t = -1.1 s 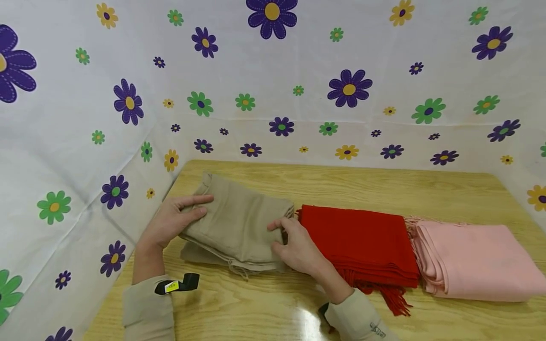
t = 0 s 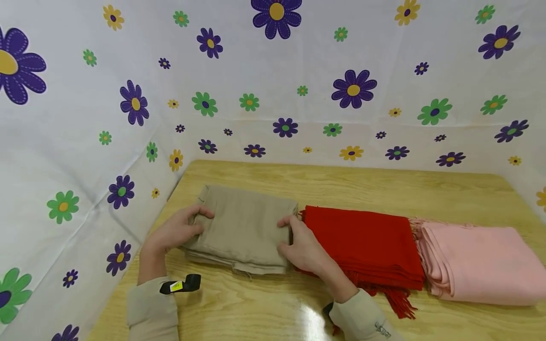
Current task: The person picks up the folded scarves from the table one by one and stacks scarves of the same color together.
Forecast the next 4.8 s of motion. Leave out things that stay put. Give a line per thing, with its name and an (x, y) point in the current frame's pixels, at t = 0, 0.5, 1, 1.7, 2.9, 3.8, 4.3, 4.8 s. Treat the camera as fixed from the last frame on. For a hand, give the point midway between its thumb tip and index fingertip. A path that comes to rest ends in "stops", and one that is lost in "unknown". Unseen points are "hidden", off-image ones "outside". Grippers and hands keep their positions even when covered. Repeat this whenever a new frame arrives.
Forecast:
left hand: (204, 218) (204, 220) (222, 218) (218, 223) (227, 224) (294, 237) unknown
right hand: (270, 230) (267, 239) (258, 235) (255, 242) (298, 246) (334, 242) (343, 247) unknown

